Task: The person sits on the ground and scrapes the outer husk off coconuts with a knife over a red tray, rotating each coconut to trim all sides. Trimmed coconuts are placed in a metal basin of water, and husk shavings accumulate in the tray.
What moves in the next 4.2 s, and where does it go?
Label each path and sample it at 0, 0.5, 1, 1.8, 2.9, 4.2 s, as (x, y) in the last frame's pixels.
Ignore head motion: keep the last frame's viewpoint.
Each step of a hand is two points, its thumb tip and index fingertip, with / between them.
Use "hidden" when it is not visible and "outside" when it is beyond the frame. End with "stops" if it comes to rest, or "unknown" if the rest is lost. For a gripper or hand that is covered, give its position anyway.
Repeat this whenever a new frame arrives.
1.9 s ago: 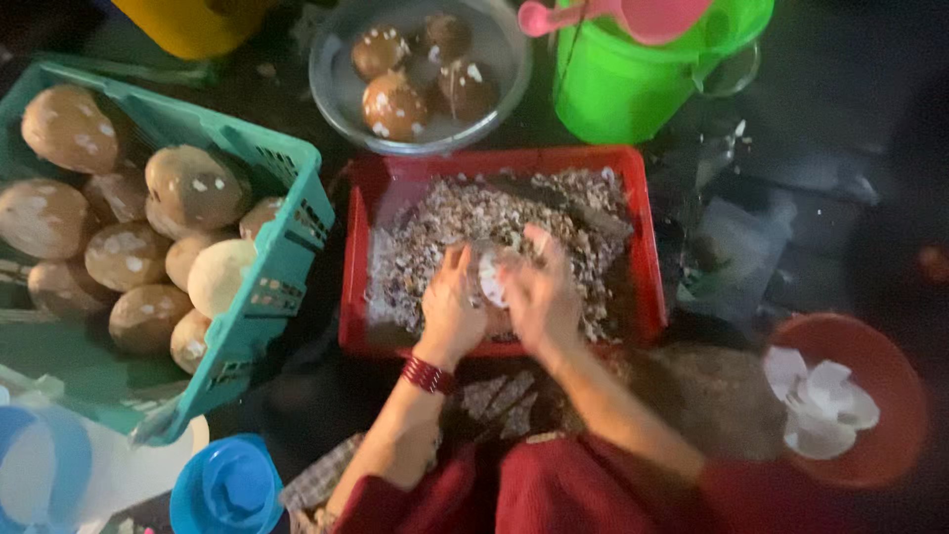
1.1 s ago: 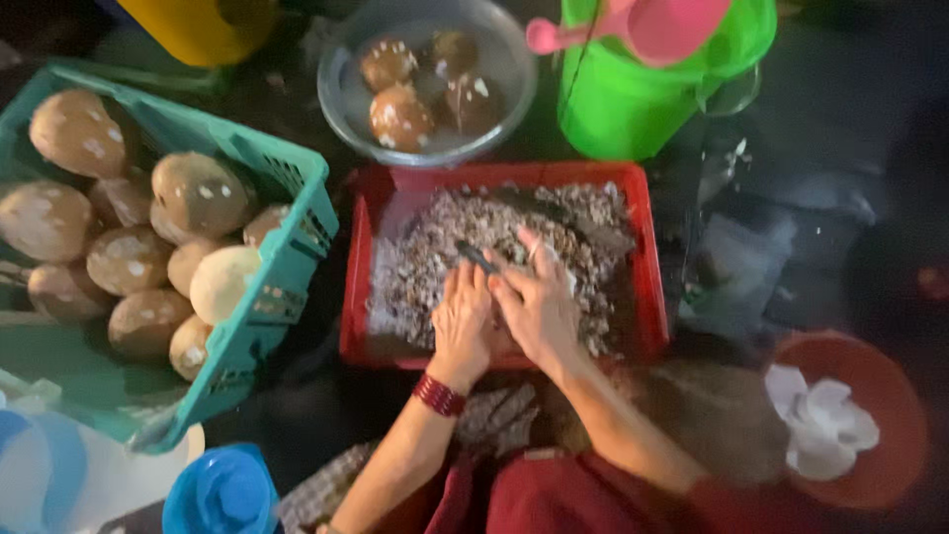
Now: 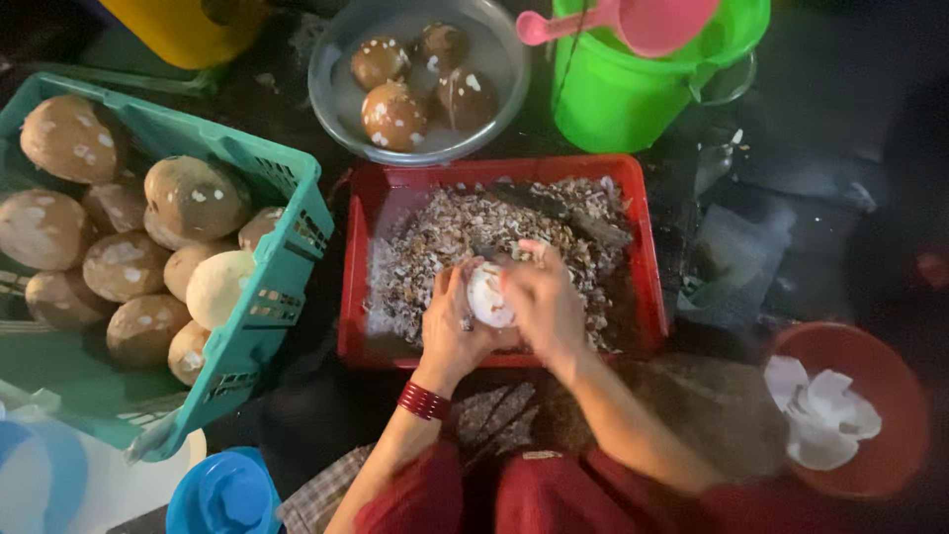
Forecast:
small scraping knife: (504, 260) (518, 257) (532, 254) hidden hidden hidden
left hand: (515, 331)/(474, 263) (515, 328)/(484, 264) (515, 334)/(458, 259) (520, 332)/(484, 275) (519, 327)/(478, 267) (516, 330)/(493, 267)
right hand: (509, 281)/(509, 279) (513, 259)/(502, 267) (532, 256)/(517, 252) (508, 287)/(508, 283) (518, 267)/(504, 266) (511, 270)/(501, 274)

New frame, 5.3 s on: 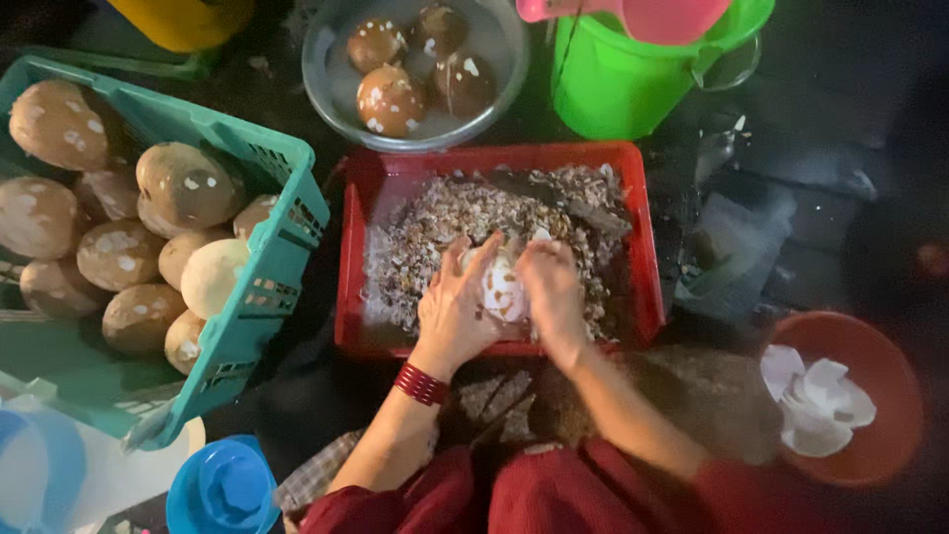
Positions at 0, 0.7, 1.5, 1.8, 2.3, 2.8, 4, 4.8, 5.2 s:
small scraping knife: hidden (527, 249) (512, 236) (506, 241) (505, 236) (507, 236) (516, 241) (522, 241) (525, 241)
left hand: (512, 331)/(489, 246) (522, 321)/(473, 256) (504, 303)/(479, 252) (512, 315)/(485, 252) (515, 288)/(494, 251) (516, 294)/(494, 248) (514, 315)/(502, 271) (517, 296)/(481, 257) (523, 301)/(484, 258)
right hand: (525, 253)/(517, 259) (539, 248)/(518, 248) (523, 247)/(513, 244) (511, 250)/(512, 244) (517, 248)/(510, 248) (515, 243)/(509, 235) (519, 242)/(511, 255) (518, 262)/(498, 265) (533, 251)/(519, 242)

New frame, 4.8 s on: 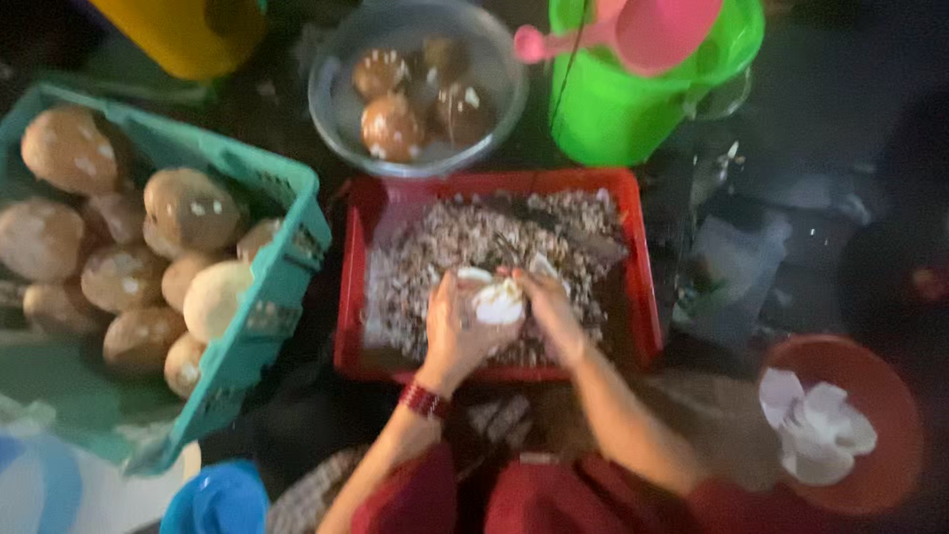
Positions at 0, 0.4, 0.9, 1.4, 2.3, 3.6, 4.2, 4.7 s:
small scraping knife: (521, 263) (524, 263) (526, 272) (503, 275) (461, 280) (508, 260) (535, 283) (534, 277)
left hand: (516, 319)/(480, 280) (522, 323)/(484, 280) (499, 327)/(462, 268) (515, 324)/(486, 273) (511, 309)/(490, 286) (513, 341)/(480, 273) (519, 337)/(485, 274) (509, 345)/(467, 291)
right hand: (518, 284)/(498, 286) (532, 273)/(518, 265) (530, 272)/(506, 266) (527, 275)/(510, 265) (497, 291)/(494, 268) (512, 283)/(502, 292) (538, 263)/(519, 261) (542, 270)/(520, 267)

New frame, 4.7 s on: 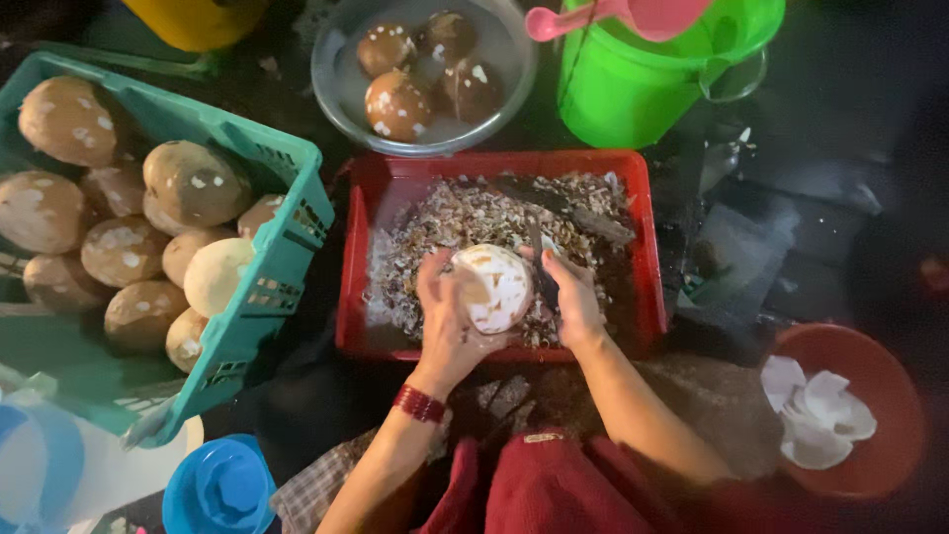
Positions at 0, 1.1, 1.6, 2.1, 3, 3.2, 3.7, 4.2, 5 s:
peeled white coconut flesh: (491, 288) (480, 285) (494, 294) (462, 286) (497, 333) (496, 339) (510, 265) (569, 260) (498, 353)
small scraping knife: (538, 260) (553, 276) hidden hidden hidden hidden hidden hidden hidden
brown-skinned coconut fragment: hidden hidden hidden (550, 280) (570, 283) stops
left hand: (512, 327)/(470, 271) (505, 319)/(447, 262) (484, 322)/(458, 262) (438, 289)/(444, 257) (469, 299)/(479, 283) (480, 302)/(475, 291) (442, 281)/(435, 242) (505, 250)/(488, 216) (452, 311)/(483, 302)
right hand: (546, 252)/(524, 250) (535, 277)/(536, 253) (541, 288)/(518, 238) (525, 269)/(526, 226) (520, 292)/(496, 280) (505, 298)/(490, 283) (560, 242)/(544, 229) (618, 243)/(569, 232) (513, 307)/(487, 305)

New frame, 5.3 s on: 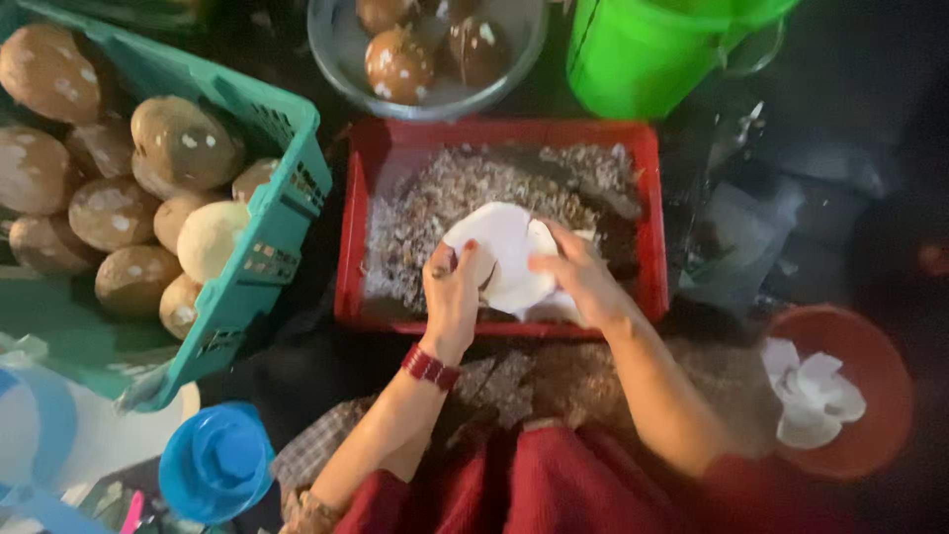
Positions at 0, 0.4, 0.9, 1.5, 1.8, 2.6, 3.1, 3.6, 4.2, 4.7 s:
peeled white coconut flesh: (504, 258) (587, 266) (589, 297) (627, 257) (534, 254) (420, 65) (439, 59) (412, 10) (817, 246) (819, 391)
left hand: (474, 240)/(477, 239) (438, 227)/(445, 235) (546, 322)/(545, 315) (541, 282)/(542, 261) (525, 262)/(493, 205) (446, 102)/(442, 109) (422, 104)/(408, 91) (380, 35)/(410, 31) (481, 193)/(472, 159) (561, 242)/(571, 230)
right hand: (539, 257)/(518, 235) (598, 265)/(579, 224) (612, 290)/(598, 252) (618, 245)/(622, 213) (572, 231)/(563, 212) (458, 102)/(440, 81) (425, 86)/(436, 79) (459, 63)/(430, 33) (815, 229)/(842, 231) (650, 268)/(640, 256)

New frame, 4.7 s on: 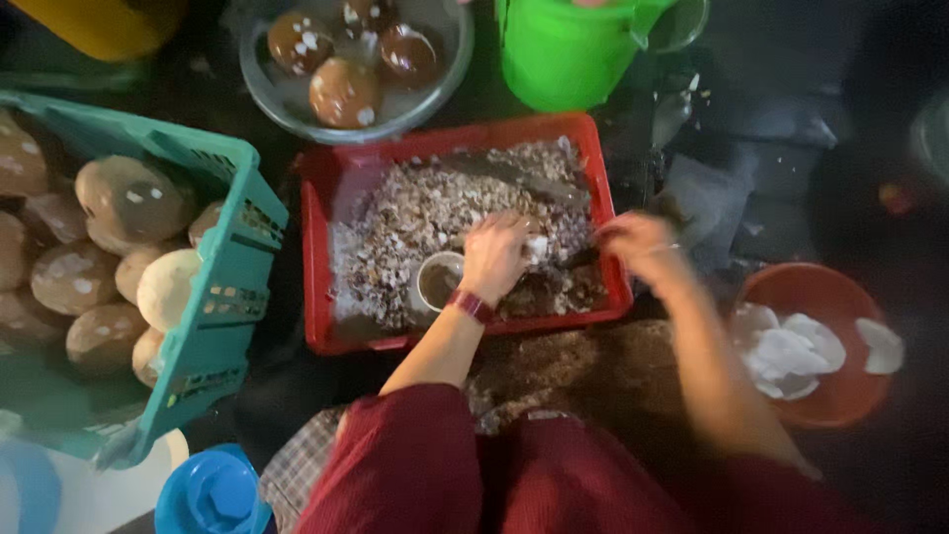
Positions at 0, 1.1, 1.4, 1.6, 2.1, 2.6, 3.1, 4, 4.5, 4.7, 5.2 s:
long dark-bladed knife: (519, 178) (519, 178) (519, 178) (519, 178) (524, 174) (494, 211) (444, 241) (447, 236) (443, 234) (449, 221) (452, 235)
brown-skinned coconut fragment: (534, 249) (451, 232) (434, 237) (428, 240) (434, 245) (422, 243) (437, 237) (439, 243) (440, 239) (442, 240) (449, 236)
left hand: (526, 239)/(533, 226) (451, 250)/(452, 230) (445, 261)/(434, 229) (441, 261)/(431, 232) (450, 265)/(433, 245) (427, 249)/(437, 233) (455, 265)/(456, 245) (456, 262)/(452, 234) (461, 261)/(452, 240) (475, 268)/(458, 240) (474, 269)/(468, 243)
right hand: (616, 251)/(606, 241) (574, 268)/(539, 241) (557, 251)/(541, 235) (545, 216)/(523, 199) (533, 190)/(536, 153) (491, 227)/(488, 194) (458, 268)/(456, 217) (462, 256)/(463, 210) (454, 252)/(465, 214) (459, 246)/(476, 223) (466, 254)/(474, 216)

